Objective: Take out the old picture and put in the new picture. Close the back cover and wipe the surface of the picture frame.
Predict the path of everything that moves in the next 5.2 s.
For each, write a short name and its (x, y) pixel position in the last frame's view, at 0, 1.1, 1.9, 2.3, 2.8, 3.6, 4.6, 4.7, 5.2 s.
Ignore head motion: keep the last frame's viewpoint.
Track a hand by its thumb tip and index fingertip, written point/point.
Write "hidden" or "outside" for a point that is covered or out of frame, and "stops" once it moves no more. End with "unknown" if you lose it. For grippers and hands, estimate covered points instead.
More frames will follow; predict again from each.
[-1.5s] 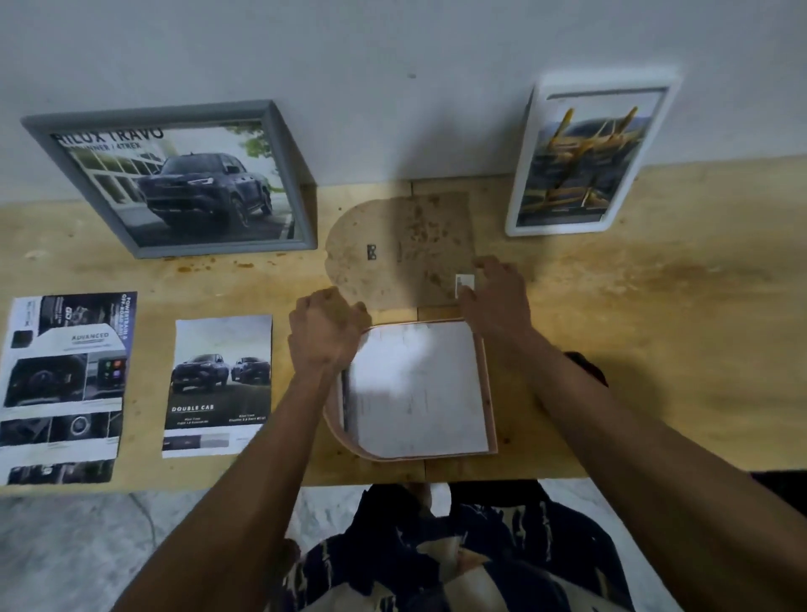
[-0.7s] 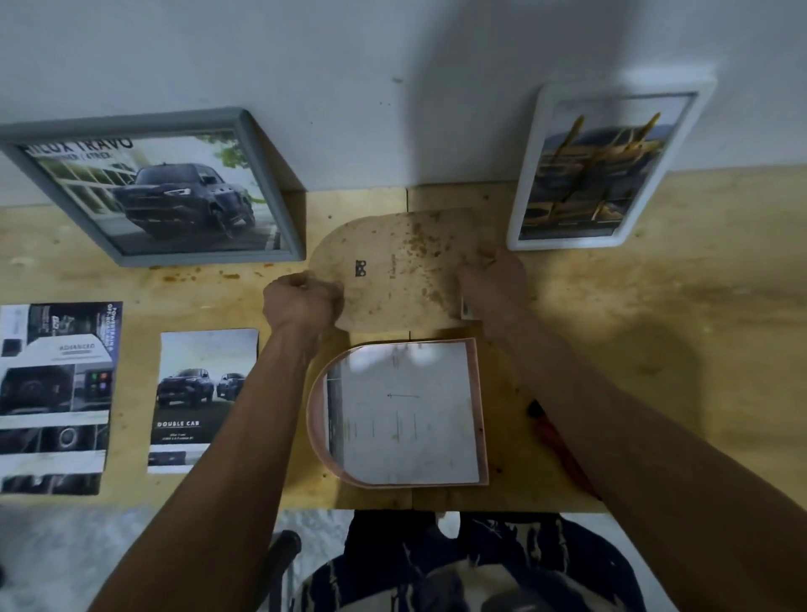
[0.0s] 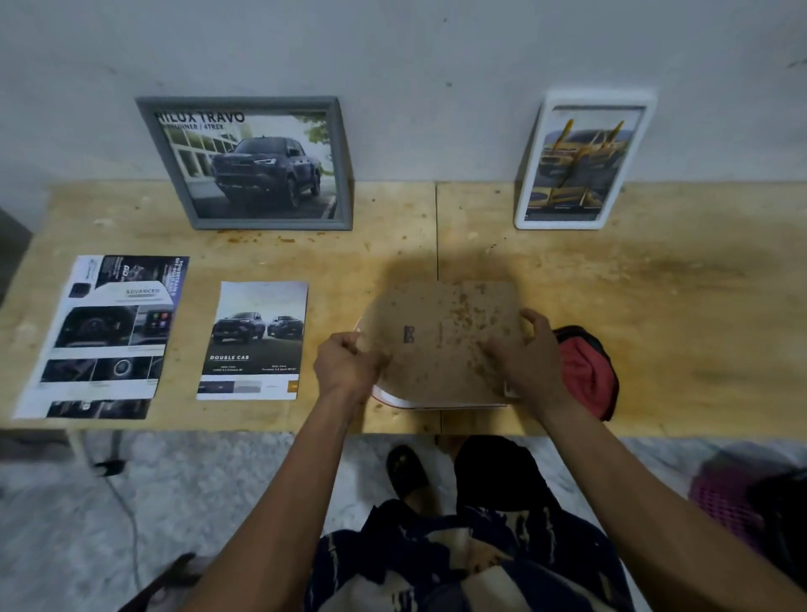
pink arched picture frame: (416, 401) (411, 359) (424, 358) (424, 358) (425, 353) (424, 358) (426, 350) (425, 347) (426, 338)
left hand: (388, 350)/(367, 342) (357, 348)/(358, 339) (384, 352)/(361, 335) (404, 369)/(357, 335) (404, 377)/(379, 336) (413, 391)/(401, 327) (383, 379)/(369, 374) (377, 380)/(364, 369) (383, 365)/(361, 349)
right hand: (483, 336)/(519, 308) (487, 345)/(522, 323) (467, 348)/(499, 325) (469, 367)/(484, 330) (492, 380)/(493, 348) (447, 373)/(453, 329) (442, 416)/(449, 372) (445, 416)/(449, 371) (454, 408)/(450, 379)

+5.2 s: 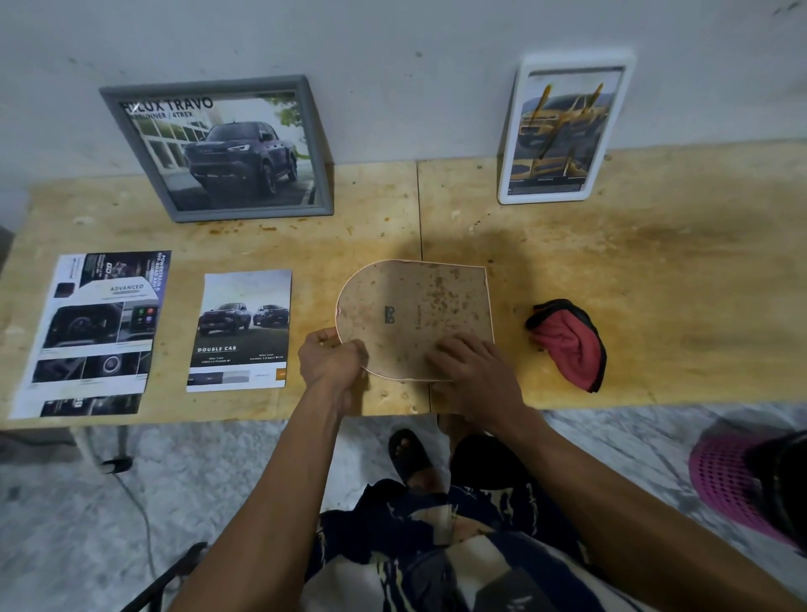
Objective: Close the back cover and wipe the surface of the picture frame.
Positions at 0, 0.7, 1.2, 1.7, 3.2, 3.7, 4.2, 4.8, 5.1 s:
pink arched picture frame: (416, 321) (434, 273) (433, 328) (432, 322) stops
red cloth with black trim: (569, 343) (569, 343) (569, 343) (569, 343) (462, 284) (427, 275) (405, 306) (424, 362) (454, 345)
left hand: (366, 347)/(344, 333) (362, 299)/(346, 285) (412, 403)/(394, 348) (416, 406)/(384, 348) (380, 327)/(371, 300) stops
right hand: (440, 386)/(436, 358) (516, 282)/(514, 260) (481, 335)/(487, 321) (478, 338)/(479, 336) (456, 303)/(469, 278) (430, 294)/(432, 275) (404, 326)/(400, 310) (424, 381)/(423, 369) (455, 325)/(443, 330)

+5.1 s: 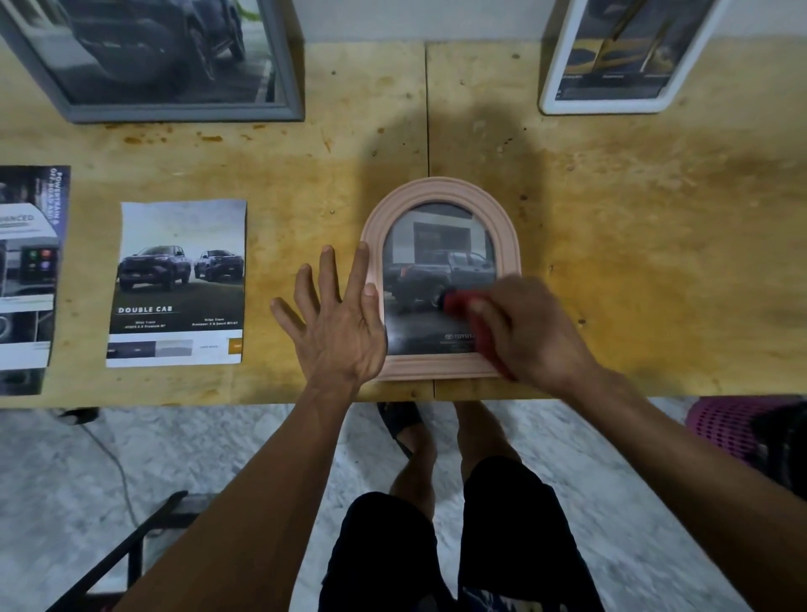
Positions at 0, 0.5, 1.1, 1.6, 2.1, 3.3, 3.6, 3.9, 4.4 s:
red cloth with black trim: (474, 318) (427, 261) (452, 228) (465, 298) (402, 343) (419, 292) (450, 294) (422, 335) (525, 310)
right hand: (479, 292)/(460, 296) (439, 297)/(434, 251) (459, 239)/(451, 215) (489, 336)/(481, 298) (408, 356)/(403, 346) (429, 334)/(413, 283) (447, 339)/(441, 290) (438, 381)/(421, 346) (525, 329)/(516, 320)

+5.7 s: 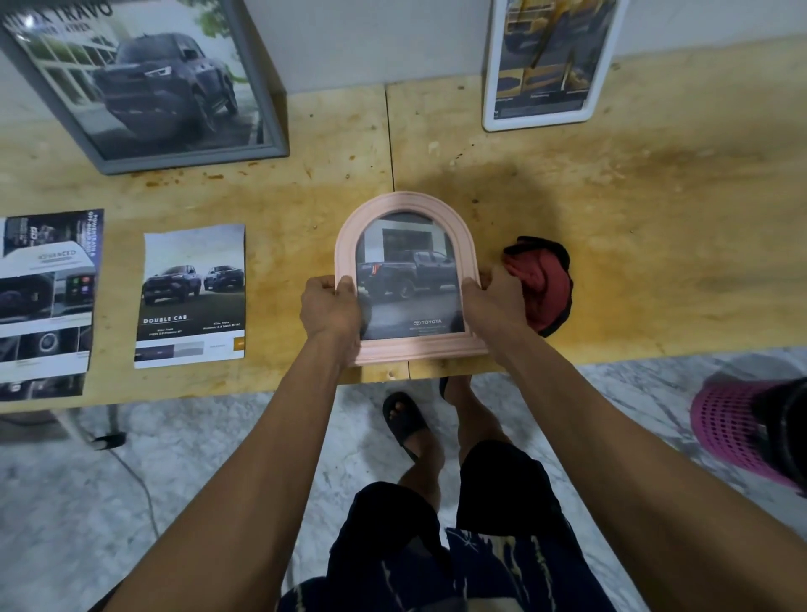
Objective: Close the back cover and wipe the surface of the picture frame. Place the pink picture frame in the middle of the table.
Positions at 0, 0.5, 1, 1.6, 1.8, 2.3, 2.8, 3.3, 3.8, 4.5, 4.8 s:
pink arched picture frame: (409, 279) (400, 245) (389, 148) (364, 36) (360, 32) (362, 40) stops
white rectangular picture frame: (552, 53) (552, 53) (552, 53) (552, 53) (552, 53) (552, 53) (552, 53) (552, 53) (552, 53) (537, 64) (506, 91)
left hand: (341, 275)/(340, 282) (326, 243)/(325, 248) (318, 166)/(296, 142) (309, 58)/(285, 38) (307, 58)/(286, 38) (309, 68)/(288, 48) (316, 75)/(275, 53) (352, 114)/(330, 103) (495, 62)/(485, 61) (509, 22)/(508, 44) (463, 55)/(477, 78)
right hand: (468, 279)/(470, 273) (477, 238)/(480, 222) (466, 153)/(485, 124) (436, 43)/(440, 34) (426, 43)/(433, 32) (427, 57)/(436, 43) (427, 67)/(440, 40) (497, 91)/(506, 68) (648, 59)/(652, 40) (642, 11)/(620, 36) (609, 18)/(586, 48)

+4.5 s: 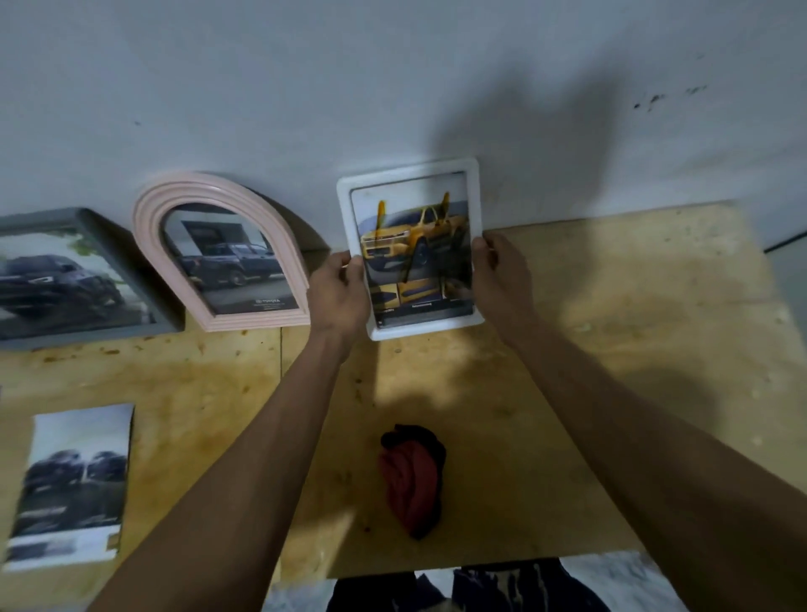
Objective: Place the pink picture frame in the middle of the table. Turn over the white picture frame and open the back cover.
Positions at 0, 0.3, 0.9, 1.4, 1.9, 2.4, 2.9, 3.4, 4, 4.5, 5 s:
white rectangular picture frame: (414, 250) (357, 307) (126, 499) (132, 505) (226, 493) (247, 495) (251, 488) (254, 488) stops
rectangular brown backing board with stand: hidden hidden hidden hidden (219, 498) (240, 501) (242, 495) (244, 495) (243, 495) (245, 492) (238, 498)
left hand: (354, 253)/(363, 260) (291, 311)/(310, 326) (73, 523)/(94, 521) (2, 482)/(61, 493) (148, 528)/(153, 505) (180, 537)/(175, 519) (194, 485)/(180, 457) (187, 459)/(177, 447) (187, 457)/(174, 448) (197, 461)/(179, 452) (208, 511)/(178, 515)
right hand: (482, 239)/(473, 247) (427, 276)/(420, 287) (188, 507)/(182, 507) (191, 541)/(179, 513) (282, 527)/(291, 495) (291, 527)/(309, 508) (267, 543)/(301, 480) (264, 547)/(301, 475) stops

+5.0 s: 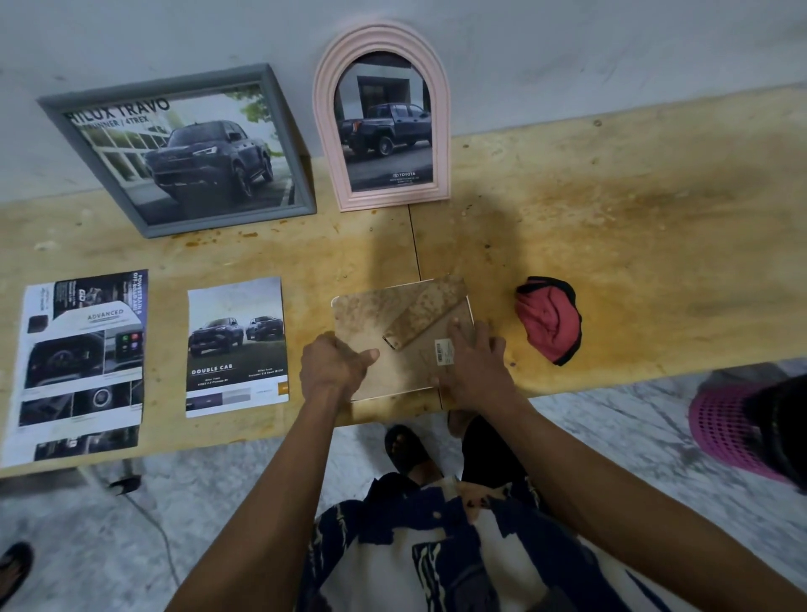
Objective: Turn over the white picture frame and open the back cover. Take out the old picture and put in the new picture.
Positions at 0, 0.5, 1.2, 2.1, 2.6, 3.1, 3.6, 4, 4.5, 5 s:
rectangular brown backing board with stand: (402, 338) (400, 337) (382, 341) (431, 313) (530, 227) (533, 225) (539, 221) (533, 226) stops
left hand: (379, 348)/(349, 355) (371, 352)/(342, 359) (352, 357)/(316, 354) (392, 337)/(365, 317) (491, 254)/(464, 229) (484, 243)/(496, 240) (492, 251)/(498, 233) (410, 288)/(392, 268) (355, 336)/(332, 309) (355, 323)/(340, 305)
right hand: (429, 377)/(453, 320) (433, 375)/(462, 315) (451, 353)/(460, 319) (526, 301)/(507, 318) (591, 229)/(599, 217) (586, 228)/(595, 215) (583, 232)/(598, 213) (500, 270)/(495, 244) (445, 351)/(452, 304) (452, 359)/(455, 312)

